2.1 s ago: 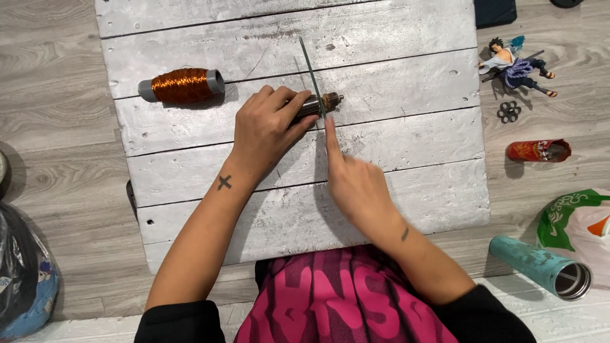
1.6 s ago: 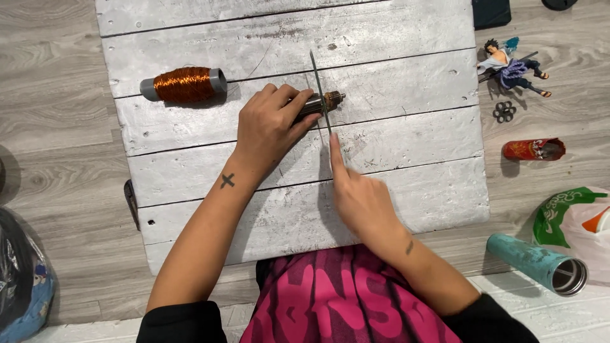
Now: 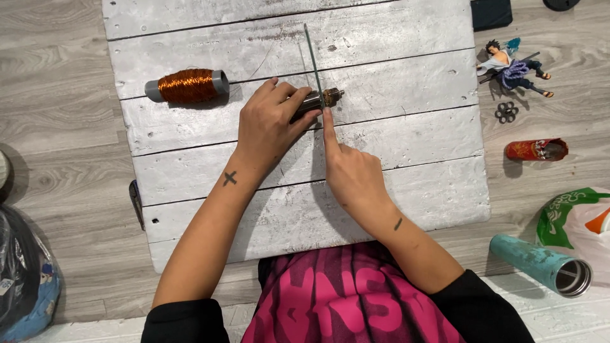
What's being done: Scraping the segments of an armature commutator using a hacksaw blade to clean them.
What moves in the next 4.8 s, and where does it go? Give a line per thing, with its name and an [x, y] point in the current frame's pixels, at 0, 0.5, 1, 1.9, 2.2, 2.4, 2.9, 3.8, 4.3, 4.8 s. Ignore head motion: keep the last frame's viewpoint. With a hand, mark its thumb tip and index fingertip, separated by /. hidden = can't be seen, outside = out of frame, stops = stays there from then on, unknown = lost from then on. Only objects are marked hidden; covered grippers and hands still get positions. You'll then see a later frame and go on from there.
green hacksaw blade: [317, 78] [316, 83] [320, 93] [326, 110] [320, 91] [319, 85] [315, 75] [329, 119] [326, 116] [325, 111]
right hand: [342, 157]/[328, 110] [346, 155]/[331, 111] [351, 170]/[333, 122] [356, 186]/[339, 139] [349, 163]/[334, 117] [346, 163]/[332, 117] [342, 151]/[328, 104] [361, 190]/[343, 146] [354, 190]/[337, 146] [356, 186]/[340, 136]

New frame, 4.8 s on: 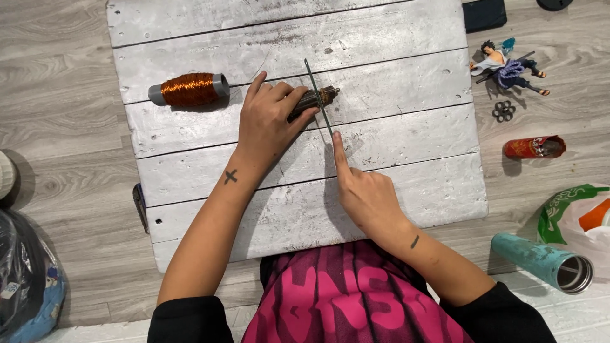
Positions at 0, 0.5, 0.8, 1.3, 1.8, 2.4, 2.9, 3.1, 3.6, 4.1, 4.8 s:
green hacksaw blade: [323, 111] [312, 82] [324, 112] [324, 113] [320, 100] [319, 101] [311, 78] [316, 95] [320, 107] [322, 110] [311, 81]
right hand: [354, 183]/[338, 134] [342, 148]/[327, 105] [356, 183]/[339, 138] [355, 183]/[338, 136] [355, 171]/[336, 126] [349, 173]/[333, 126] [339, 148]/[326, 104] [343, 168]/[328, 122] [346, 179]/[333, 135] [350, 183]/[336, 136] [341, 150]/[324, 107]

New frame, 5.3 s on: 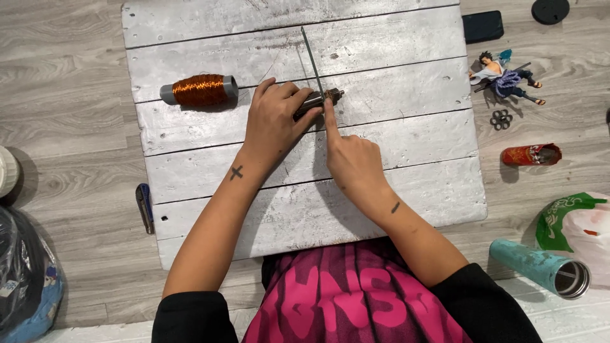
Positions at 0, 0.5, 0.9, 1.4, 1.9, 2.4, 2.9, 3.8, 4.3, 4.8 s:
green hacksaw blade: [317, 76] [318, 76] [320, 84] [322, 94] [321, 90] [331, 127] [327, 115] [319, 89] [321, 97] [318, 91]
right hand: [342, 146]/[331, 103] [341, 151]/[330, 103] [344, 155]/[332, 112] [350, 167]/[337, 121] [348, 160]/[335, 116] [358, 197]/[340, 154] [355, 188]/[339, 141] [348, 160]/[334, 116] [353, 168]/[335, 124] [348, 159]/[333, 117]

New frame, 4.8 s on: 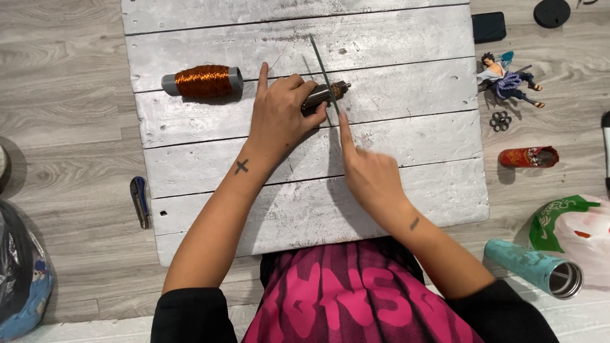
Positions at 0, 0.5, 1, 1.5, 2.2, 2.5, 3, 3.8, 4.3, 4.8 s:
green hacksaw blade: [329, 86] [331, 96] [326, 74] [332, 94] [342, 118] [331, 88] [335, 101] [327, 73] [326, 74] [328, 79]
right hand: [357, 157]/[343, 114] [363, 170]/[345, 124] [354, 148]/[340, 104] [357, 171]/[345, 124] [373, 190]/[355, 143] [363, 157]/[345, 112] [367, 172]/[349, 127] [354, 146]/[340, 102] stops

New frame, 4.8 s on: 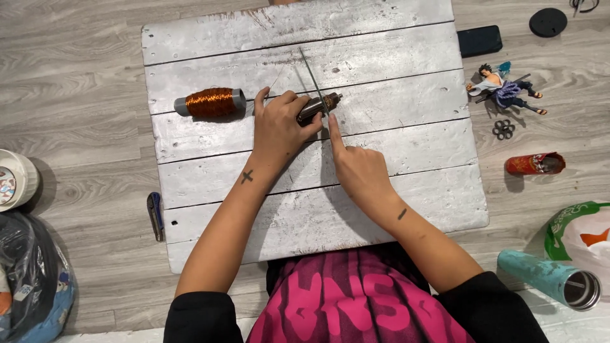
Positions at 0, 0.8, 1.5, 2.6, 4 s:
green hacksaw blade: [319, 94] [331, 119] [331, 122] [327, 112] [350, 85]
right hand: [349, 157]/[332, 117] [364, 183]/[344, 143] [364, 187]/[345, 146] [360, 174]/[341, 135] [363, 144]/[369, 108]

